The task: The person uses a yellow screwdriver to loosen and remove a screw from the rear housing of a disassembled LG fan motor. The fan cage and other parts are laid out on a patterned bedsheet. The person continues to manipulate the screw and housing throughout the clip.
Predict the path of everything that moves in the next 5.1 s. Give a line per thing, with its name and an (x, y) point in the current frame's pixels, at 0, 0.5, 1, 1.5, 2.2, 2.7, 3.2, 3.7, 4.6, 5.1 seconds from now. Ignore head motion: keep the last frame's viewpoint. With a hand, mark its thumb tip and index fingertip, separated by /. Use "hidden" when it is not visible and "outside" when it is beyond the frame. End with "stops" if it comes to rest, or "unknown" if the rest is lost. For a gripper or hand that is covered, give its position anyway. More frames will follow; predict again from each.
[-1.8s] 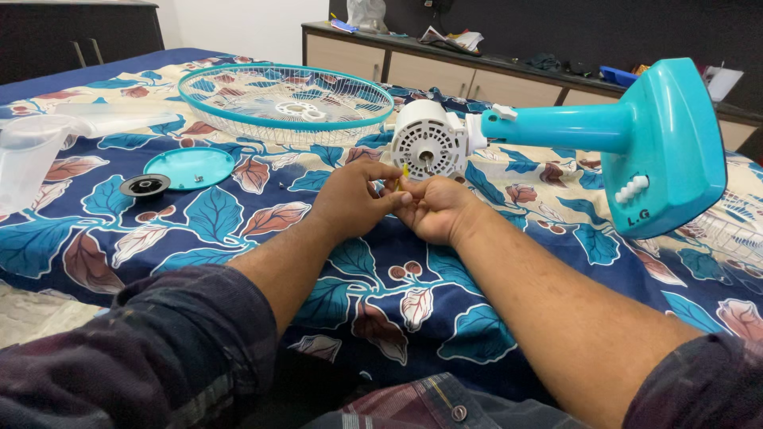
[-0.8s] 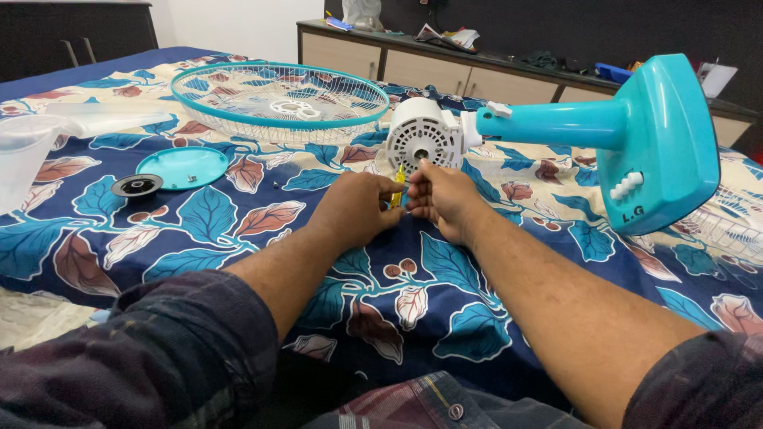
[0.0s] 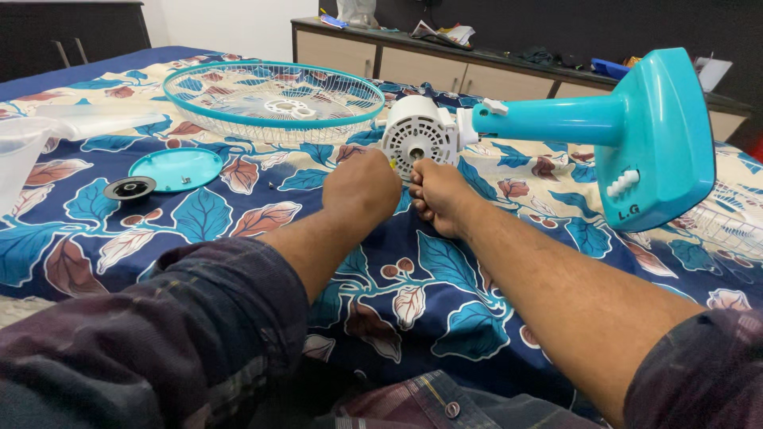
yellow screwdriver: (392, 164) (398, 163) (390, 163) (392, 178) (397, 175) (397, 187) (401, 179) stops
left hand: (387, 175)/(378, 178) (399, 169)/(405, 174) (391, 171)/(380, 179) (391, 166)/(401, 186) (398, 166)/(398, 178) (403, 165)/(400, 183) (402, 166)/(404, 177) (399, 171)/(403, 178) (396, 168)/(400, 176) (407, 166)/(404, 178)
right hand: (415, 169)/(420, 182) (414, 170)/(421, 184) (416, 168)/(423, 182) (417, 160)/(418, 183) (401, 180)/(392, 180) (402, 178)/(394, 180) (407, 171)/(393, 179) (406, 183)/(395, 183) (411, 176)/(398, 180) (403, 182)/(394, 184)

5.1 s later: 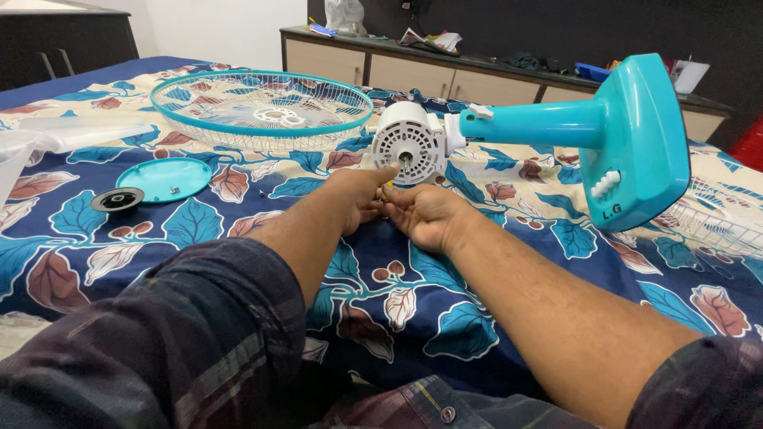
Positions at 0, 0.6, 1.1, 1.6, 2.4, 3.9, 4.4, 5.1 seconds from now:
left hand: (395, 172)/(392, 183) (389, 175)/(390, 182) (395, 174)/(392, 181) (388, 173)/(387, 180) (390, 168)/(390, 177) (388, 180)/(395, 188) (388, 174)/(402, 179) (379, 162)/(374, 173)
right hand: (391, 188)/(382, 190) (392, 191)/(378, 191) (387, 186)/(383, 190) (400, 186)/(383, 182) (395, 182)/(382, 187) (403, 159)/(408, 174) (413, 154)/(404, 182) (380, 173)/(371, 176)

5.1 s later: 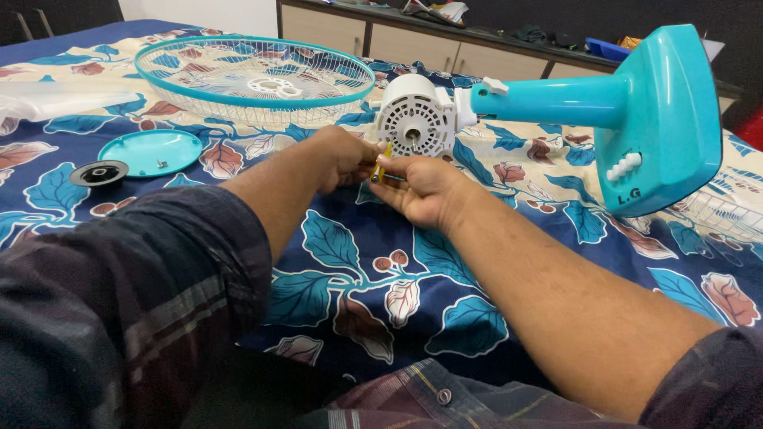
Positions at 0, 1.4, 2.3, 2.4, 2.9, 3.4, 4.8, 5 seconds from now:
yellow screwdriver: (383, 160) (380, 197) (410, 221) (410, 222) (420, 200) (415, 187) (418, 214) (415, 212)
teal fan body with white motor: (564, 101) (561, 92) (580, 123) (582, 121) (580, 116) stops
left hand: (383, 146)/(377, 158) (360, 108)/(352, 95) (394, 198)/(392, 138) (393, 197)/(390, 138) (386, 182)/(377, 154) (393, 177)/(381, 165) (418, 180)/(412, 192) (410, 184)/(405, 191)
right hand: (384, 157)/(375, 160) (384, 197)/(368, 203) (398, 228)/(405, 228) (403, 227)/(407, 230) (424, 196)/(410, 206) (410, 192)/(405, 199) (405, 216)/(405, 208) (410, 205)/(401, 205)

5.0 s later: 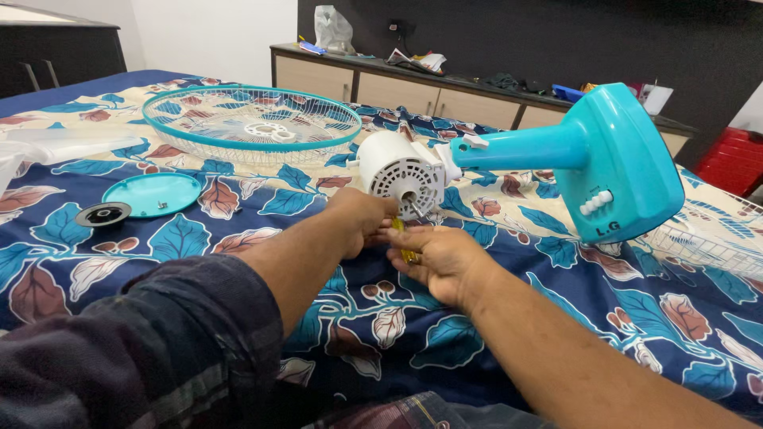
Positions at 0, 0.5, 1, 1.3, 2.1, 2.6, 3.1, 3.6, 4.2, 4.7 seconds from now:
yellow screwdriver: (401, 235) (399, 223) (399, 222) (402, 221) (405, 235) (399, 223) (401, 226) (400, 227) (440, 204) (482, 193)
left hand: (395, 208)/(391, 215) (397, 200)/(395, 213) (392, 200)/(402, 206) (401, 202)/(397, 217) (404, 209)/(401, 218) (397, 203)/(396, 218) (397, 202)/(401, 221) (394, 207)/(399, 216) (382, 193)/(388, 195) (395, 188)/(397, 192)
right hand: (395, 228)/(388, 228) (414, 227)/(403, 230) (415, 222)/(400, 228) (404, 225)/(400, 231) (409, 221)/(400, 227) (409, 224)/(401, 227) (415, 228)/(400, 230) (413, 232)/(400, 233) (454, 225)/(442, 213) (479, 215)/(480, 218)

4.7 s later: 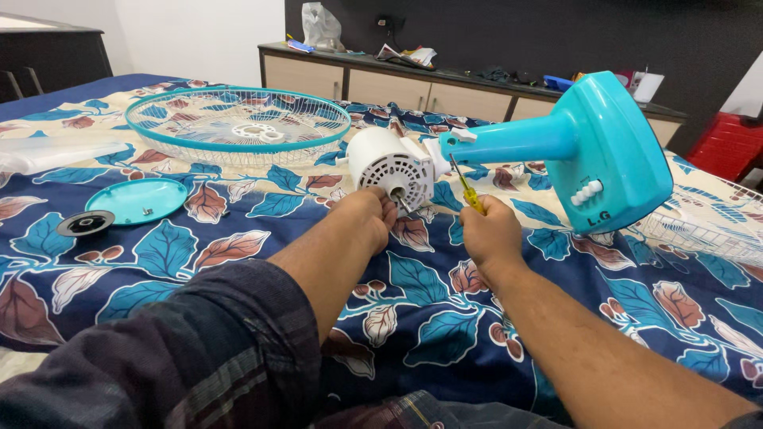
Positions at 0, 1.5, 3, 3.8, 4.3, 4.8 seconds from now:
yellow screwdriver: (469, 191) (461, 185) (464, 188) (461, 188) (460, 178) (379, 200)
left hand: (383, 188)/(385, 191) (371, 188)/(382, 191) (370, 192)/(380, 191) (368, 189)/(381, 190) (387, 182)/(389, 195) (336, 200)/(322, 203)
right hand: (466, 212)/(467, 216) (457, 197)/(469, 202) (461, 201)/(468, 205) (459, 200)/(467, 205) (458, 191)/(462, 192) (383, 211)/(388, 202)

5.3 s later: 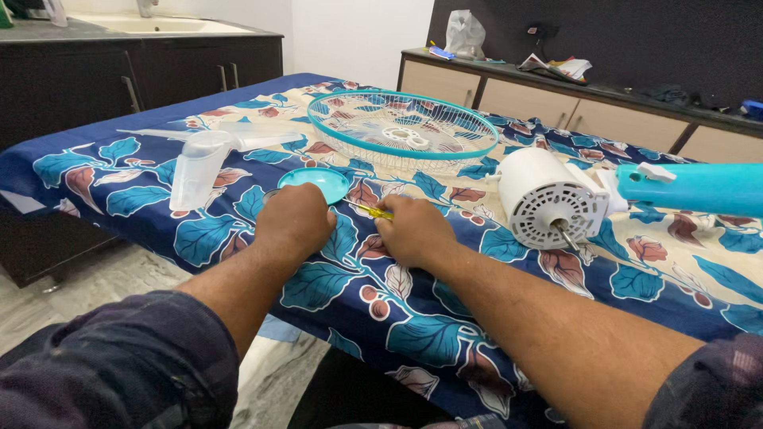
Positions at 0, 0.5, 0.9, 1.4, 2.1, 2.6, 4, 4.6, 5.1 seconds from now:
yellow screwdriver: (372, 211) (367, 190) (379, 179) (411, 227) (420, 217) (426, 210) hidden hidden hidden
left hand: (330, 216)/(313, 214) (349, 193)/(340, 193) (366, 185)/(344, 164) (379, 188)/(331, 162) (384, 192)/(337, 164) stops
right hand: (377, 222)/(380, 208) (370, 200)/(376, 190) (379, 189)/(386, 183) (406, 226)/(397, 235) (423, 224)/(419, 226) (418, 217)/(421, 210) (402, 190)/(408, 190) (397, 198)/(395, 187) (402, 202)/(394, 194)

